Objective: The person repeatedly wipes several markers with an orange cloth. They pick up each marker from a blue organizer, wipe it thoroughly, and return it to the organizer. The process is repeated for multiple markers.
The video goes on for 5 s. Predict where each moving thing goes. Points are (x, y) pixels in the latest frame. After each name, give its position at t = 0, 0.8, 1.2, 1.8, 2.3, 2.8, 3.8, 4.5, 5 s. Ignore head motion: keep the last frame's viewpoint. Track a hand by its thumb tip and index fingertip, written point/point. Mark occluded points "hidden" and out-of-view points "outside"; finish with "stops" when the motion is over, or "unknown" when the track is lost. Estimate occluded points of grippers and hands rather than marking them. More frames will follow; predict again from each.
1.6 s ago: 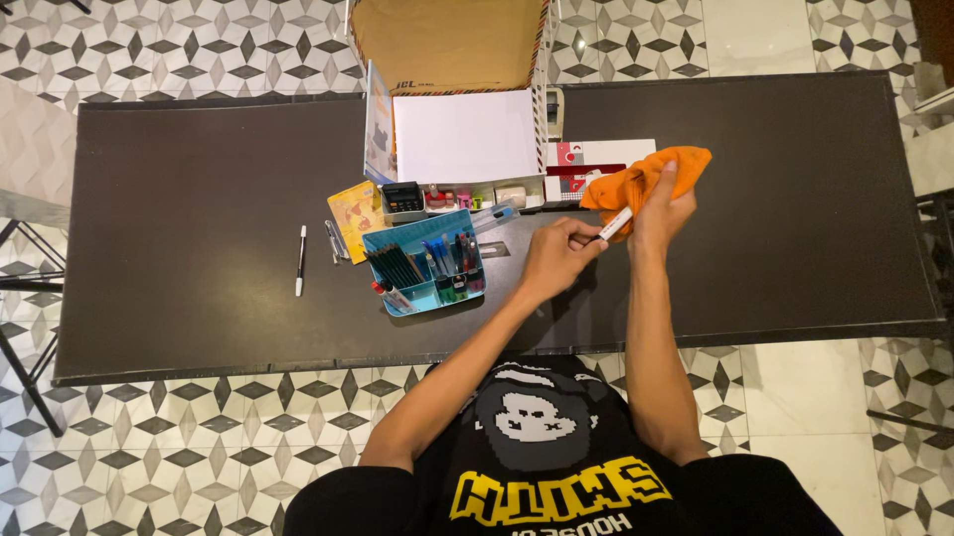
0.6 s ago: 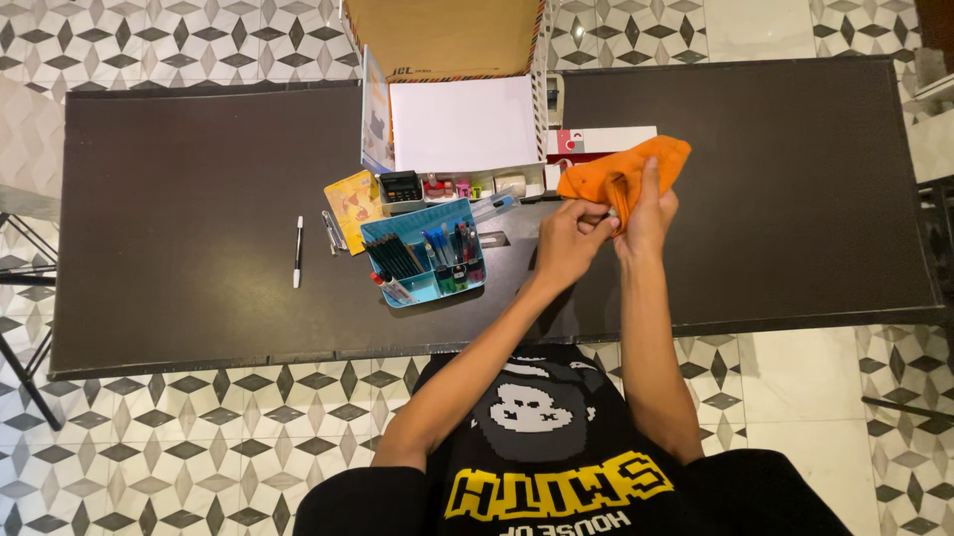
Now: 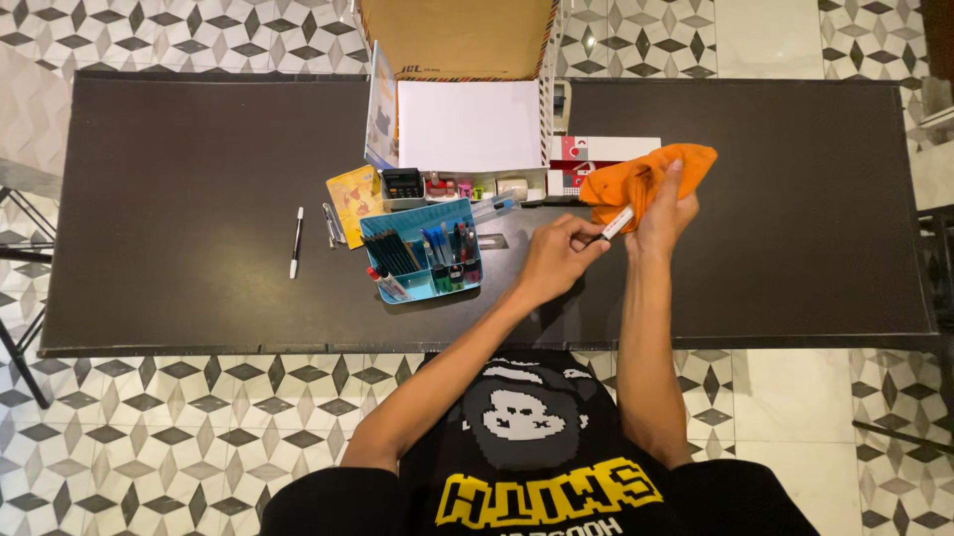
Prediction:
orange cloth: (644, 182) (688, 187) (589, 235) (609, 195) (602, 161) (602, 185) (637, 190) (637, 196) (619, 188)
white marker with black cap: (619, 222) (593, 252) (569, 211) (616, 173) (623, 165) (615, 180) (608, 227) (603, 174) (639, 185)
left hand: (604, 244)/(596, 230) (569, 256)/(570, 245) (571, 202)/(577, 178) (568, 180)/(570, 161) (566, 194)/(571, 179) (577, 216)/(571, 206) (590, 254)/(577, 249) (571, 210)/(567, 205) (609, 221)/(600, 212)
right hand: (680, 165)/(660, 162) (719, 165)/(705, 164) (607, 222)/(596, 214) (615, 188)/(619, 169) (638, 163)/(628, 150) (631, 170)/(620, 161) (677, 170)/(657, 170) (686, 176)/(659, 166) (654, 171)/(639, 169)

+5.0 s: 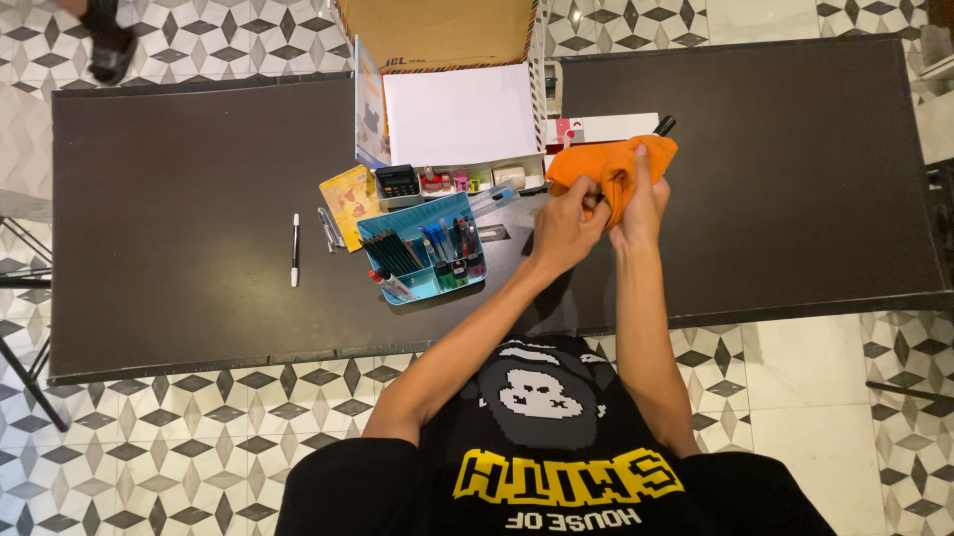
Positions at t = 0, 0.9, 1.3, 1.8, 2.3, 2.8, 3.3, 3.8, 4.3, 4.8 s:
orange cloth: (611, 168) (632, 159) (637, 164) (639, 155) (631, 168) (605, 162) (626, 152) (642, 141) (635, 153) (624, 162)
white marker with black cap: (632, 164) (612, 199) (606, 200) (597, 200) (589, 150) (626, 154) (612, 186) (622, 184) (609, 191) (578, 149)
left hand: (603, 203)/(594, 194) (595, 228)/(583, 220) (579, 234)/(569, 227) (569, 230)/(559, 225) (563, 187)/(555, 185) (595, 198)/(585, 188) (603, 211)/(591, 202) (606, 214)/(594, 207) (591, 223)/(579, 216) (554, 190)/(550, 188)
right hand: (646, 149)/(631, 147) (672, 134)/(651, 137) (681, 141)/(661, 142) (656, 123)/(658, 127) (682, 136)/(651, 154) (640, 140)/(625, 141) (671, 127)/(647, 129) (687, 115)/(669, 119) (661, 119)/(651, 133) (678, 134)/(653, 134)

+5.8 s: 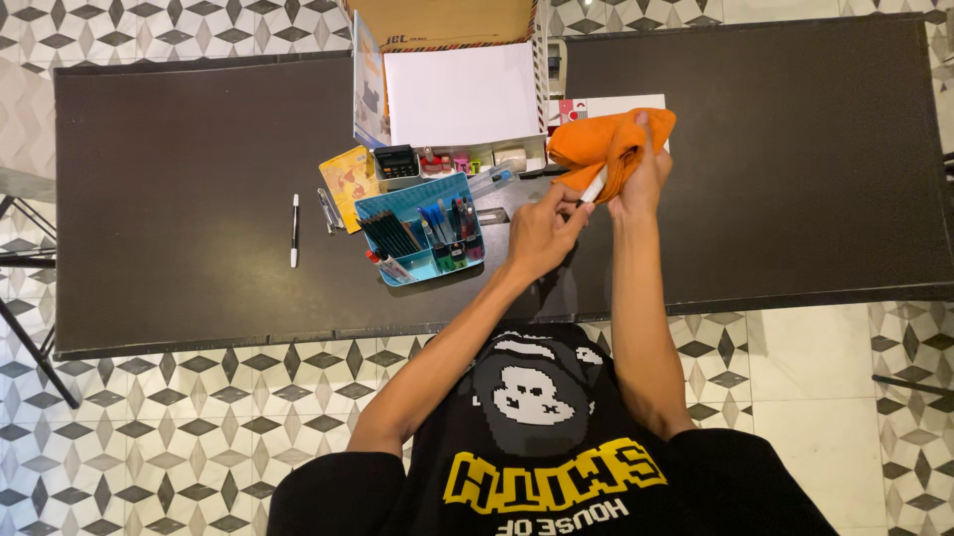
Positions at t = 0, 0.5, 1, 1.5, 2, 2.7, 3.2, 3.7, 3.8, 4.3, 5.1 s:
orange cloth: (607, 147) (615, 139) (628, 145) (606, 161) (582, 155) (589, 141) (581, 130) (582, 147) (595, 153) (579, 219) (549, 228)
white marker with black cap: (598, 182) (598, 183) (602, 180) (597, 136) (609, 142) (586, 173) (570, 172) (556, 185) (547, 192) (487, 160) (502, 179)
left hand: (588, 208)/(575, 201) (585, 213)/(572, 205) (585, 215)/(573, 209) (571, 177)/(563, 178) (580, 189)/(572, 180) (580, 199)/(569, 191) (558, 206)/(547, 197) (542, 221)/(531, 211) (529, 220)/(519, 214) (472, 207)/(472, 202) (480, 224)/(482, 220)
right hand: (646, 118)/(635, 119) (653, 111)/(639, 118) (662, 113)/(646, 131) (658, 133)/(631, 129) (623, 126)/(605, 133) (637, 107)/(614, 120) (626, 90)/(608, 105) (615, 98)/(608, 116) (632, 105)/(620, 118) (563, 196)/(590, 177) (564, 164)/(560, 154)

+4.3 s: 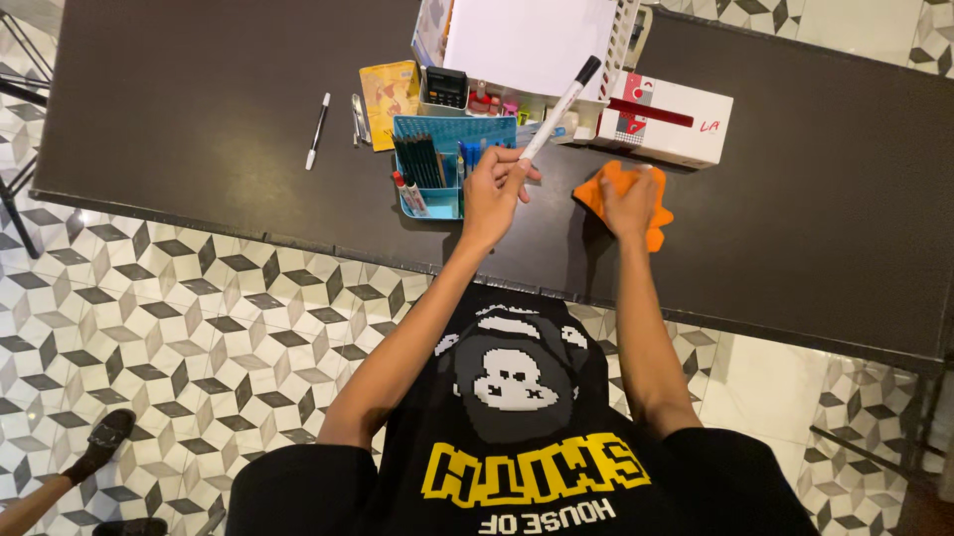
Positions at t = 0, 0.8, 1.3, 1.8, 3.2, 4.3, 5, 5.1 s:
white marker with black cap: (556, 116) (560, 143) (541, 174) (509, 196) (396, 224) (348, 202) stops
thin black pen with white ends: (317, 131) (317, 131) (317, 131) (317, 131) (317, 131) (305, 153) (293, 147) (279, 134)
left hand: (525, 163)/(525, 158) (527, 183)/(530, 179) (522, 198)/(524, 190) (444, 190)/(448, 174) (411, 227)/(409, 202) (323, 186)/(305, 175) (302, 176)/(296, 181) (291, 168)/(286, 173)
right hand: (607, 177)/(640, 164) (629, 142)/(626, 131) (593, 126)/(595, 111) (561, 147)/(568, 129) (444, 201)/(450, 184) (462, 200)/(467, 186) (453, 192)/(457, 179) (454, 186)/(458, 173)

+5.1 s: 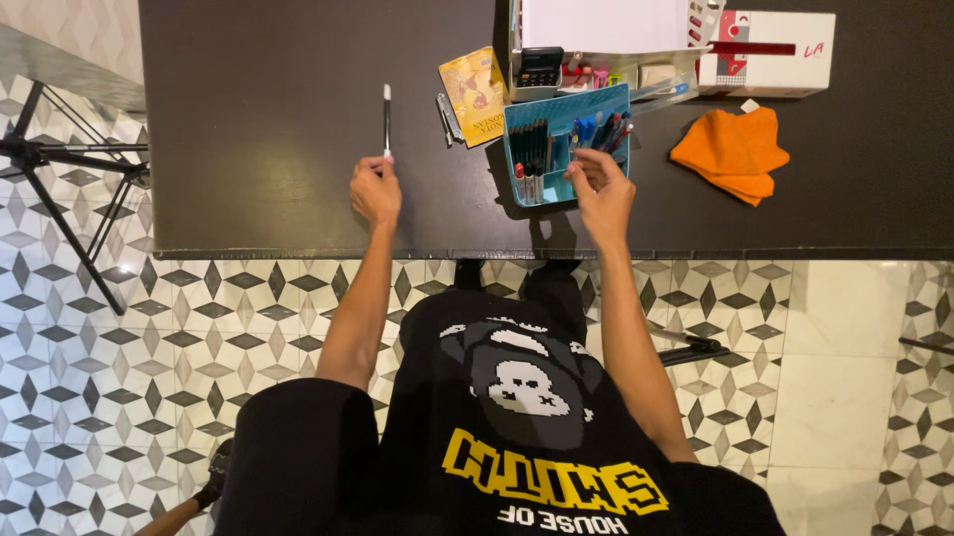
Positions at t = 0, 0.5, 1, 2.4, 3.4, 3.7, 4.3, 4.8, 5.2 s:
orange cloth: (730, 153) (730, 153) (730, 153) (691, 171) (744, 166) (728, 150) (709, 138) (754, 113) (792, 111)
thin black pen with white ends: (386, 124) (487, 78) (639, 135) (663, 100) (757, 124) (767, 122) (770, 140) (772, 155) (770, 127)
left hand: (388, 157)/(382, 162) (462, 108)/(451, 105) (563, 127)/(562, 113) (628, 123)/(642, 107) (679, 150)/(674, 151) (688, 153)/(681, 158) (697, 166)/(681, 166) (700, 180)/(687, 180) (686, 155)/(677, 157)
right hand: (572, 167)/(577, 152) (603, 121)/(608, 101) (669, 119)/(663, 104) (642, 201)/(676, 149) (767, 175)/(756, 148) (768, 165)/(734, 136) (722, 139)/(719, 125) (789, 99)/(782, 90) (840, 103)/(820, 88)

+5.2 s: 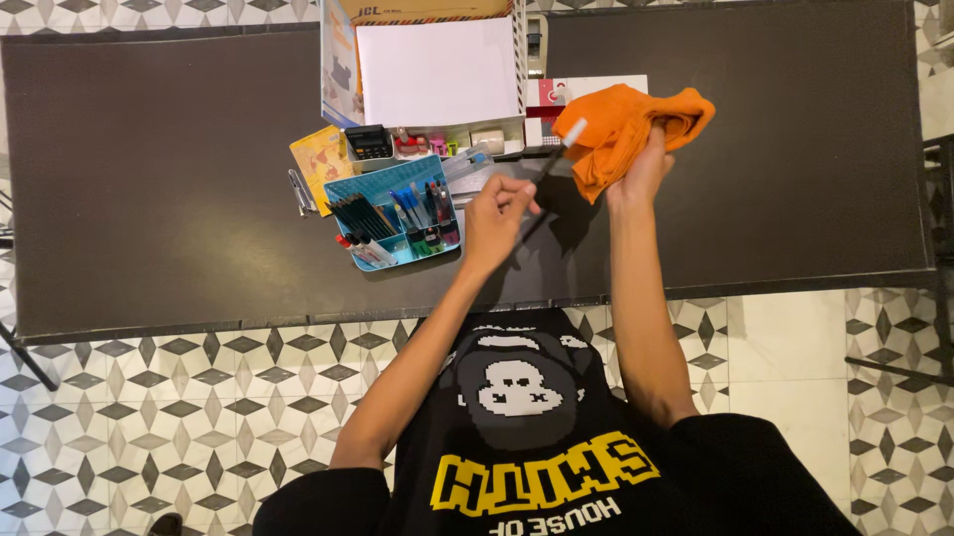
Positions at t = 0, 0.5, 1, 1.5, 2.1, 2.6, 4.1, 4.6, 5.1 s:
orange cloth: (623, 131) (544, 142) (567, 134) (633, 111) (541, 132) (553, 132) (539, 138) (569, 132) (618, 122)
left hand: (531, 188)/(527, 190) (544, 174)/(540, 171) (562, 184)/(553, 181) (536, 192)/(534, 190) (540, 160)/(537, 154) (556, 172)/(551, 169) (543, 176)/(539, 171) (560, 192)/(556, 186) (521, 190)/(520, 187)
right hand: (660, 117)/(643, 108) (563, 148)/(554, 144) (590, 129)/(579, 122) (662, 98)/(649, 89) (565, 139)/(555, 131) (577, 129)/(566, 124) (561, 141)/(551, 138) (594, 119)/(585, 111) (652, 103)/(638, 90)

